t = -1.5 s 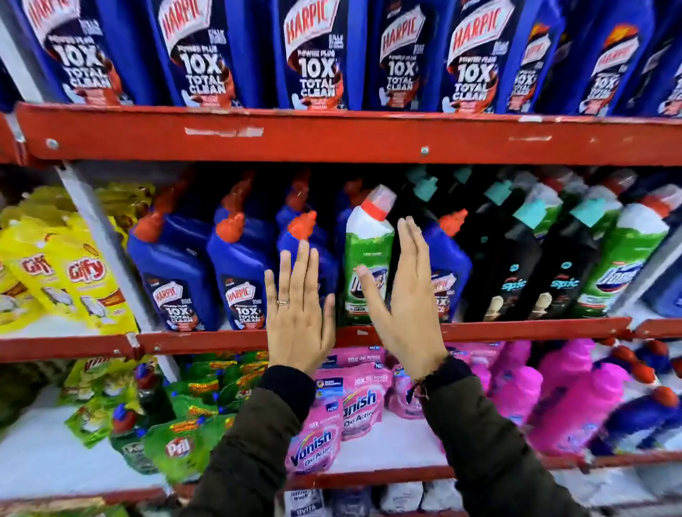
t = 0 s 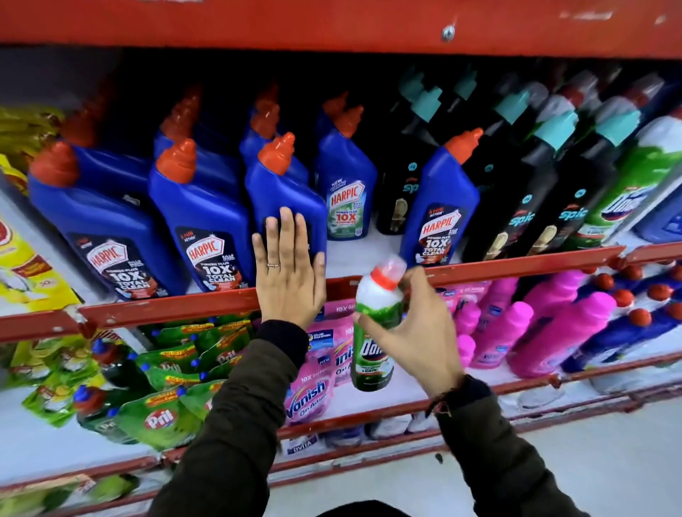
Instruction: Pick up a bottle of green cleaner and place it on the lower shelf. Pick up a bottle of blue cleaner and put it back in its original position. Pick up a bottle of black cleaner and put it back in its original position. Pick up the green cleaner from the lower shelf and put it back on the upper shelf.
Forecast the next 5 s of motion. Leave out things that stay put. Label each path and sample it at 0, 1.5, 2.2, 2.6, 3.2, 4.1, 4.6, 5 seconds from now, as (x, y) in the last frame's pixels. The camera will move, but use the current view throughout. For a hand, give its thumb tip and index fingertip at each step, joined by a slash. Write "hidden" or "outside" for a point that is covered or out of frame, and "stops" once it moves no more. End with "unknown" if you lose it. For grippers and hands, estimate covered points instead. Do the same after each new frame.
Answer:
green Domex cleaner bottle: (376, 328) (374, 375) stops
blue Harpic bottle with orange cap: (441, 208) (424, 209) (370, 217) stops
black Spic bottle with teal cap: (576, 192) (576, 192) (576, 192) (576, 192) (579, 195) (440, 207) (444, 204) (444, 204)
right hand: (355, 315)/(392, 290) (404, 185)/(437, 169) (350, 201)/(401, 150) (556, 139)/(608, 119) (582, 147)/(630, 149) (429, 158)/(471, 150) (437, 203)/(494, 179) (349, 362)/(387, 336)

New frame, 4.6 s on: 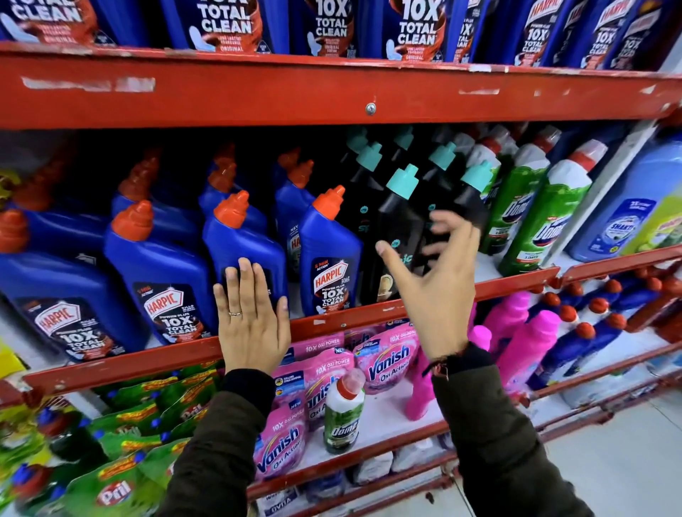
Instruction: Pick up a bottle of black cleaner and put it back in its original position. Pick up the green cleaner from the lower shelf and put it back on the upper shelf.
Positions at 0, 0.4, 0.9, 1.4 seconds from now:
green Domex cleaner bottle: (343, 413) (341, 413) (413, 333) (535, 216)
right hand: (383, 243)/(430, 218) (319, 403)/(355, 371) (408, 307)/(434, 295) (526, 183)/(566, 176)

